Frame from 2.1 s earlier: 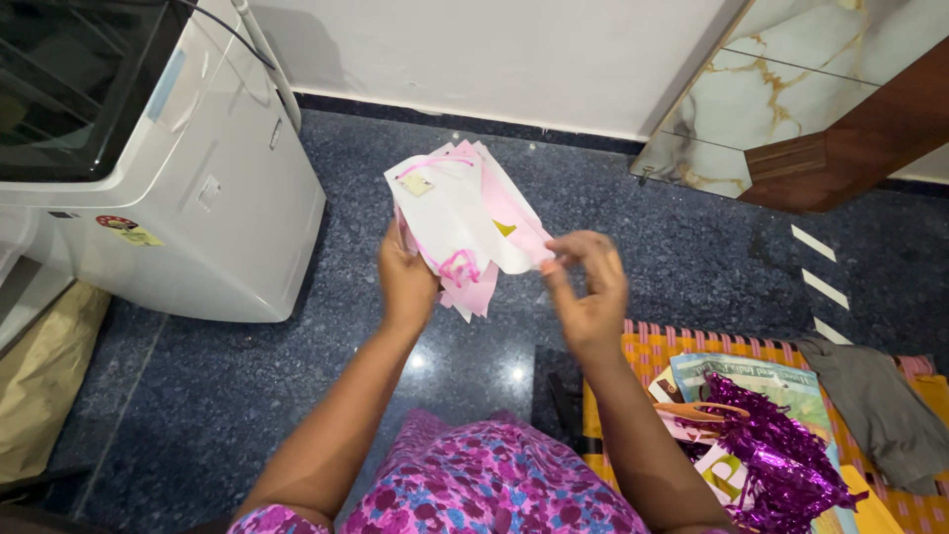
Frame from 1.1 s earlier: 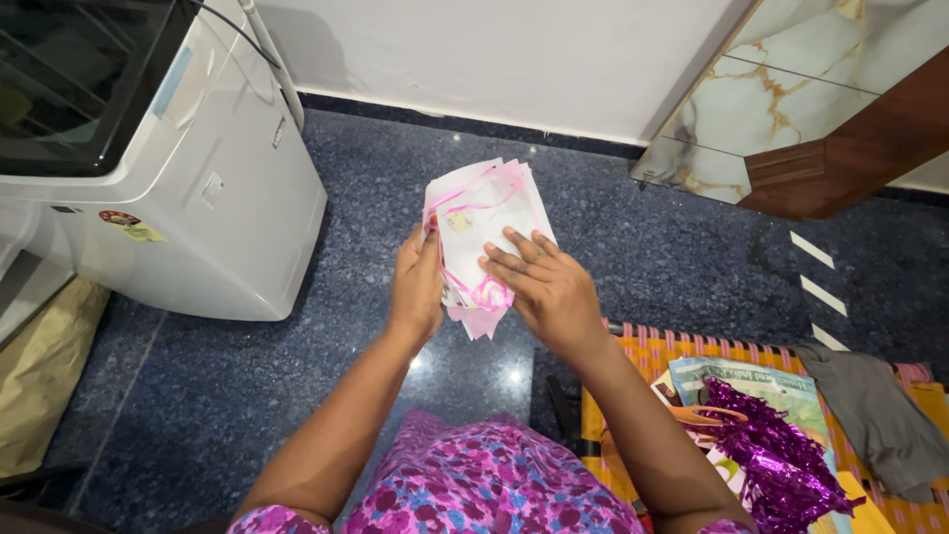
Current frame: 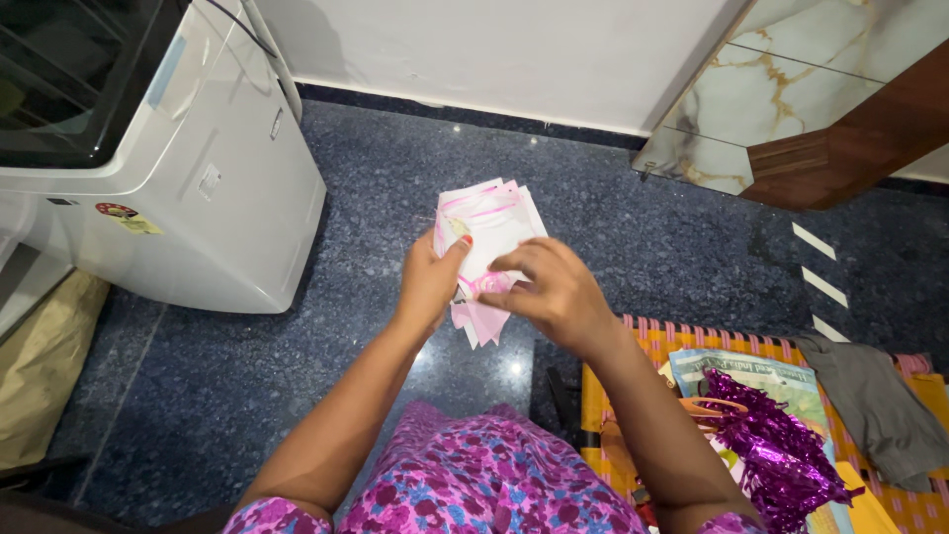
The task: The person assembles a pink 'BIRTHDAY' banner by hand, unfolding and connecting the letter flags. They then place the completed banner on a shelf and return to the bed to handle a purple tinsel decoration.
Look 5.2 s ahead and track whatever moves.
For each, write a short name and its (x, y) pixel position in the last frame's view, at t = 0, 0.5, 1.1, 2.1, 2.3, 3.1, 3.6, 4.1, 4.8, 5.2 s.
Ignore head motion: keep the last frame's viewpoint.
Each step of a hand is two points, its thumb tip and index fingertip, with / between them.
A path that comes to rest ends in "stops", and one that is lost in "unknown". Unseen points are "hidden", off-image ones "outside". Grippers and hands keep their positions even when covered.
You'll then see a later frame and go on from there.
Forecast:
pink swallowtail letter banner with gold B: (486, 245) (491, 243) (482, 229) (515, 278) (506, 284) (512, 320) (480, 313) (421, 320) (336, 322) (323, 266)
left hand: (466, 240)/(474, 226) (469, 239)/(476, 227) (446, 229)/(453, 218) (488, 266)/(491, 250) (491, 269)/(487, 260) (493, 296)/(493, 290) (459, 307)/(453, 293) (386, 316)/(388, 305) (297, 308)/(327, 300) (272, 305)/(278, 297)
right hand: (508, 299)/(482, 291) (490, 309)/(492, 294) (522, 299)/(521, 282) (532, 297)/(536, 261) (525, 300)/(533, 265) (536, 287)/(524, 285) (501, 312)/(495, 299) (444, 319)/(441, 304) (358, 361)/(353, 353) (377, 293)/(375, 273)

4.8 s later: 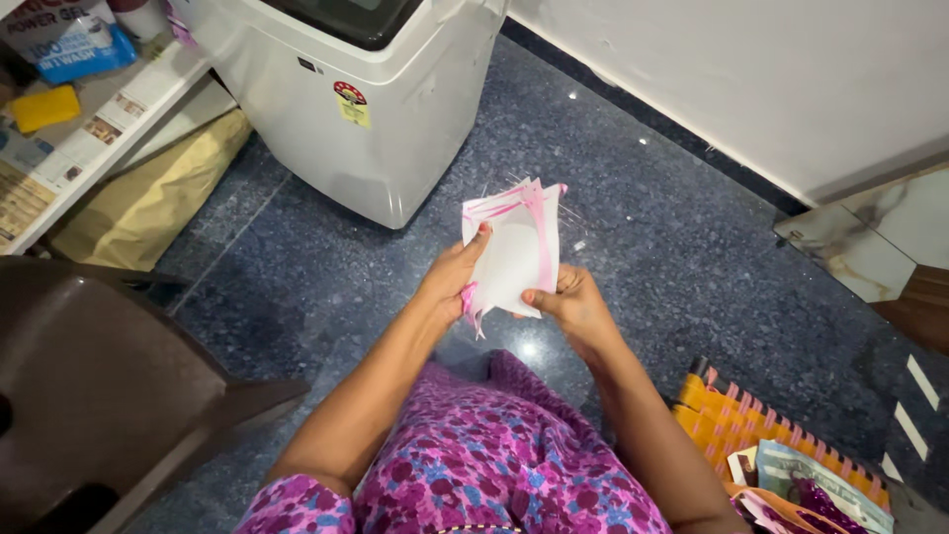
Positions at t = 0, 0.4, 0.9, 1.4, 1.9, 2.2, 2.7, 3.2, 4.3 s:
pink swallowtail letter banner with gold B: (512, 252) (524, 198) (527, 152) (584, 141) (581, 150) (577, 151) (571, 148) (526, 137) (547, 169)
left hand: (483, 225)/(501, 229) (451, 212)/(448, 207) (521, 177)/(509, 160) (588, 160)/(565, 138) (563, 150)/(567, 140) (568, 149)/(569, 141) (561, 147)/(562, 141) (500, 162)/(502, 145) (517, 176)/(504, 163)
right hand: (524, 296)/(519, 287) (562, 243)/(566, 224) (598, 224)/(593, 197) (634, 202)/(604, 144) (633, 141)/(606, 139) (624, 147)/(603, 141) (620, 189)/(609, 168) (611, 204)/(588, 190) (576, 167)/(562, 138)

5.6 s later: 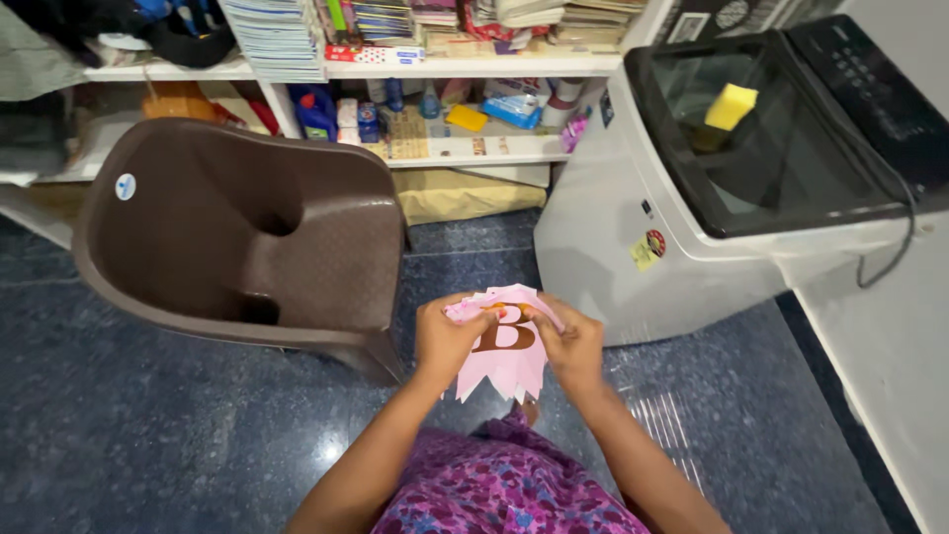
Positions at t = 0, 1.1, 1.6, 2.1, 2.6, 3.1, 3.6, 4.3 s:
pink swallowtail letter banner with gold B: (501, 338) (568, 155) (558, 116) (487, 61) (481, 37) (481, 48) (418, 69) hidden
left hand: (496, 314)/(488, 303) (535, 193)/(533, 184) (517, 146)/(522, 140) (468, 96)/(469, 89) (462, 58)/(456, 43) (459, 46)/(453, 50) (395, 62)/(380, 56) (344, 102)/(334, 87)
right hand: (530, 317)/(535, 295) (586, 176)/(586, 162) (579, 136)/(580, 120) (569, 129)/(568, 117) (602, 150)/(600, 143) (604, 159)/(601, 156) (592, 186)/(589, 180) (573, 207)/(571, 202)

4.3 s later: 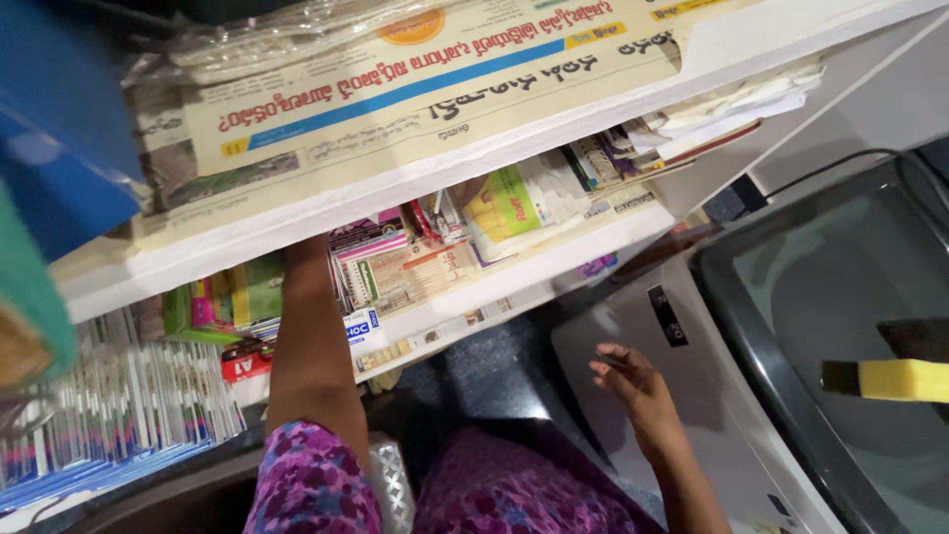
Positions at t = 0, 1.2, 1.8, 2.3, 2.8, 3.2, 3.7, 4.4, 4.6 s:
left hand: (327, 164)/(314, 145) (735, 476)/(738, 496) outside outside outside outside outside outside outside
right hand: (606, 368)/(600, 349) outside outside outside outside outside outside outside outside

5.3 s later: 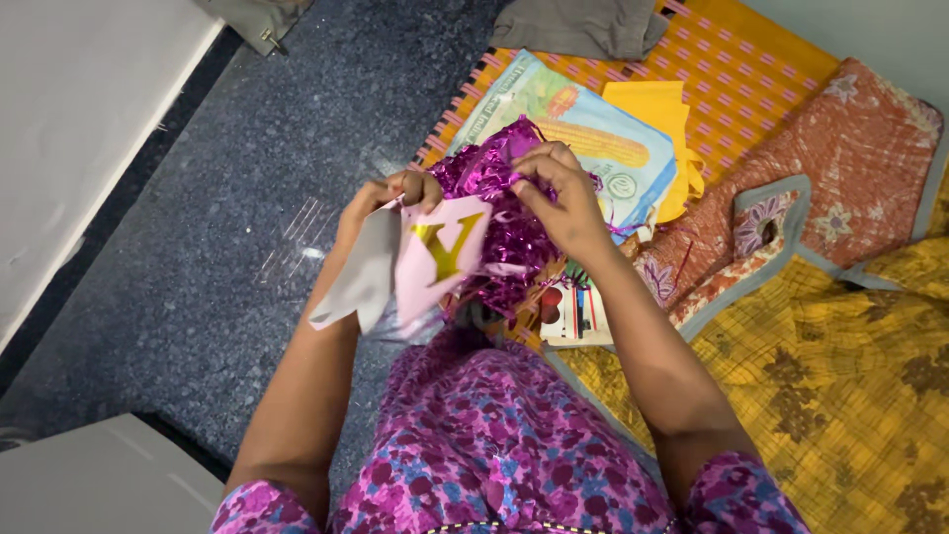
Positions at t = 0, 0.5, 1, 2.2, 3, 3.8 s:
pink letter banner with gold P and Y: (415, 263) (442, 277) (425, 293) (394, 215) (439, 212) (466, 232)
purple foil tinsel: (507, 208) (506, 197) (502, 199) (516, 198) stops
left hand: (401, 188)/(415, 205) (479, 237)/(453, 213) (468, 257)/(462, 242) (444, 269)/(456, 264) (452, 248)/(455, 231) (469, 267)/(472, 282)
right hand: (517, 186)/(517, 174) (513, 190)/(508, 178) (496, 234)/(494, 221) (484, 269)/(482, 255) (494, 252)/(499, 247) (482, 289)/(484, 278)

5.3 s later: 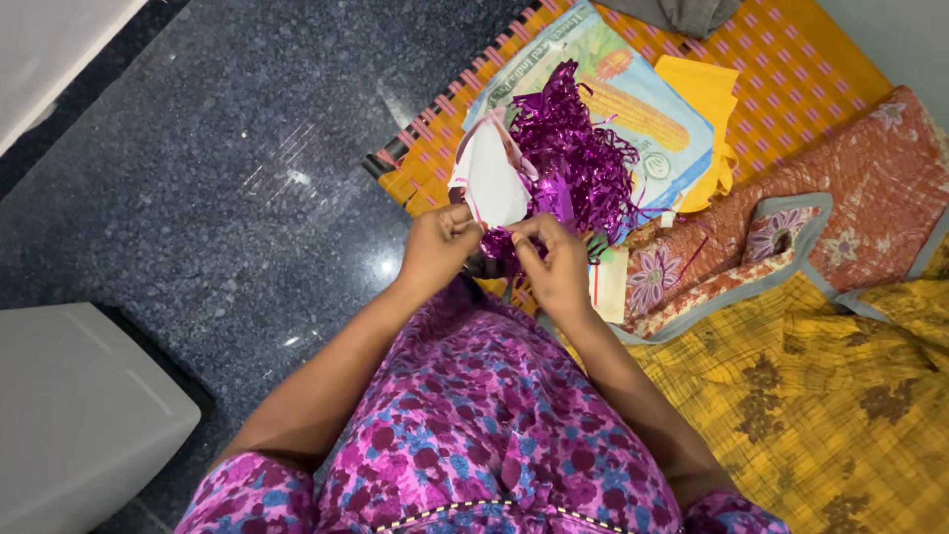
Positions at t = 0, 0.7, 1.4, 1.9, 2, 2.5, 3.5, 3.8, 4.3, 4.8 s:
pink letter banner with gold P and Y: (491, 174) (486, 166) (498, 172) (499, 173) (499, 172) (494, 168) (492, 175) (458, 153) (478, 157) (458, 153)
purple foil tinsel: (571, 166) (573, 167) (578, 171) (580, 170) (580, 170) (578, 171) (574, 169) (559, 182) (561, 182) (561, 197)
left hand: (482, 227)/(471, 243) (478, 212)/(487, 217) (492, 219)/(495, 225) (487, 218)/(488, 228) (487, 218)/(490, 225) (483, 203)/(495, 198) (502, 215)/(501, 203) (468, 182)/(469, 179) (483, 193)/(484, 195) (463, 175)/(460, 179)
right hand: (517, 237)/(518, 237) (521, 241)/(534, 218) (503, 242)/(510, 236) (505, 252)/(510, 242) (506, 253)/(511, 243) (517, 253)/(522, 232) (509, 251)/(518, 245) (515, 274)/(524, 272) (531, 240)/(535, 230) (684, 248)/(691, 238)

